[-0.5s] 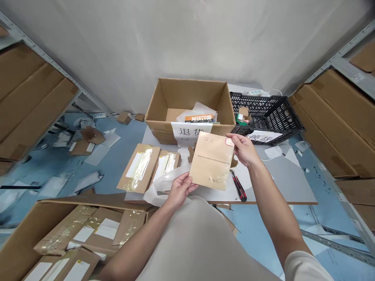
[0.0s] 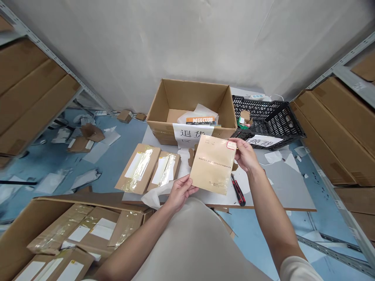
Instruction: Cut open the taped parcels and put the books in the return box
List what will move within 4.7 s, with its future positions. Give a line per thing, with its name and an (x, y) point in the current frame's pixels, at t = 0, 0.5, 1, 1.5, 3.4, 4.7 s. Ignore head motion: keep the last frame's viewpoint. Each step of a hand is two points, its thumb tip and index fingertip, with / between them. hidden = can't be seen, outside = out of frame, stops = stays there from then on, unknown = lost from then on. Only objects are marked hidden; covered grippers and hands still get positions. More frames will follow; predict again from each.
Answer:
tan paperback book: (213, 165) (206, 159) (209, 162) (205, 157) hidden (179, 120)
open empty cardboard box: (193, 155) (193, 155) (193, 155) hidden outside hidden
white foam wrap: (159, 194) (156, 197) (157, 196) (158, 194) (262, 248) hidden
left hand: (193, 180)/(197, 175) (183, 175)/(197, 171) (191, 179)/(194, 177) (189, 174)/(193, 170) outside/(290, 258) (147, 192)/(158, 189)
right hand: (238, 141)/(230, 140) (223, 146)/(221, 144) (228, 139)/(223, 137) (216, 156)/(213, 148) unknown

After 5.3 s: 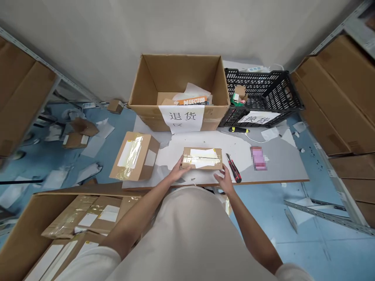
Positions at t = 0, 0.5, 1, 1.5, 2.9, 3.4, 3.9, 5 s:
left hand: (189, 166)/(184, 155) (185, 168)/(184, 160) (182, 164)/(182, 158) (185, 172)/(185, 168) (182, 162)/(184, 164) (182, 179)/(182, 169) (187, 170)/(183, 165) (192, 175)/(199, 170)
right hand: (215, 174)/(221, 164) (218, 172)/(220, 163) (219, 162)/(217, 159) (218, 172)/(216, 165) (217, 161)/(214, 161) (218, 175)/(214, 166) (221, 164)/(218, 165) (206, 161)/(193, 158)

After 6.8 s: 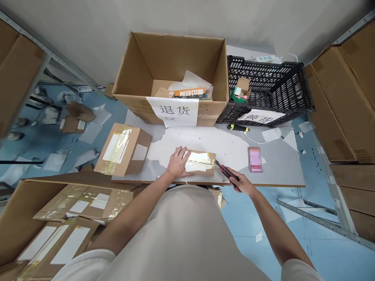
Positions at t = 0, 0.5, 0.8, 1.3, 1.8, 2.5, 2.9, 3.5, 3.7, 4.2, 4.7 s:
small taped cardboard parcel: (196, 162) (197, 161) (196, 161) (196, 156) (190, 155) stops
red and black utility knife: (228, 173) (227, 177) (224, 180) (235, 190) (204, 164) (216, 162) (218, 167) (216, 167) (216, 167) (217, 163) (216, 168)
left hand: (193, 175)/(191, 152) (194, 173)/(191, 151) (194, 174)/(191, 152) (195, 168)/(186, 148) (184, 174)/(181, 161) (174, 150)/(170, 148) (180, 161)/(178, 145) (188, 171)/(187, 145) stops
right hand: (229, 176)/(226, 166) (227, 179)/(226, 168) (226, 184)/(226, 172) (233, 192)/(234, 180) (204, 168)/(203, 163) (217, 162)/(215, 160) (219, 171)/(218, 168) (218, 172)/(217, 165) (218, 172)/(216, 166) (219, 169)/(217, 162) (218, 172)/(215, 166)

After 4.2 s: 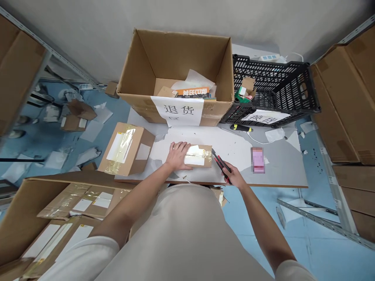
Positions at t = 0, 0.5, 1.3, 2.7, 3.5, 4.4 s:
red and black utility knife: (222, 165) (221, 170) (221, 182) (220, 172) stops
left hand: (193, 169)/(192, 145) (193, 169)/(192, 145) (194, 169)/(191, 146) (186, 170)/(191, 163) (172, 167)/(178, 149) (179, 176)/(176, 155)
right hand: (224, 170)/(222, 163) (223, 174)/(219, 167) (223, 187)/(220, 178) (202, 143)/(202, 140) (200, 177)/(194, 173) (206, 169)/(213, 154)

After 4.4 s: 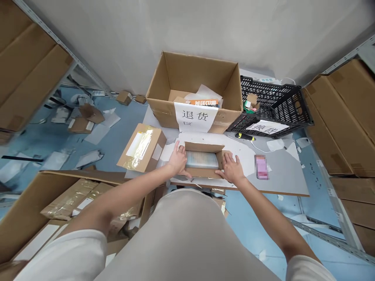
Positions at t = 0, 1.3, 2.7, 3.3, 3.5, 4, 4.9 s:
small taped cardboard parcel: (203, 161) (202, 152) (210, 149) stops
colorful turquoise children's book: (202, 160) hidden (182, 142) (180, 148) (181, 150) (192, 151) (214, 157)
white foam sleeve: (202, 160) hidden (178, 140) (177, 147) (177, 150) (183, 145) (161, 142)
left hand: (191, 174)/(188, 155) (195, 170)/(187, 146) (175, 151)/(179, 146) (175, 159)/(179, 154) (175, 161)/(179, 158) (163, 150)/(163, 152) (181, 172)/(178, 151)

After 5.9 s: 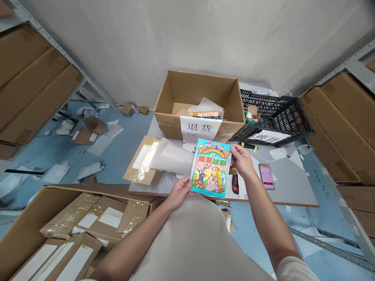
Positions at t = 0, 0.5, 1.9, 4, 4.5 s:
small taped cardboard parcel: (233, 165) (233, 165) (233, 165) (214, 157) (255, 188)
colorful turquoise children's book: (211, 168) (225, 177) (215, 160) (212, 117) (212, 117)
white foam sleeve: (173, 158) (173, 158) (173, 158) (189, 165) (228, 177)
left hand: (194, 183)/(198, 177) (208, 180)/(214, 178) (206, 178)/(215, 175) (198, 178)/(194, 169) (222, 194)/(224, 183)
right hand: (231, 148)/(227, 148) (233, 147)/(228, 140) (240, 146)/(236, 146) (228, 177)/(231, 166) (255, 223)/(277, 214)

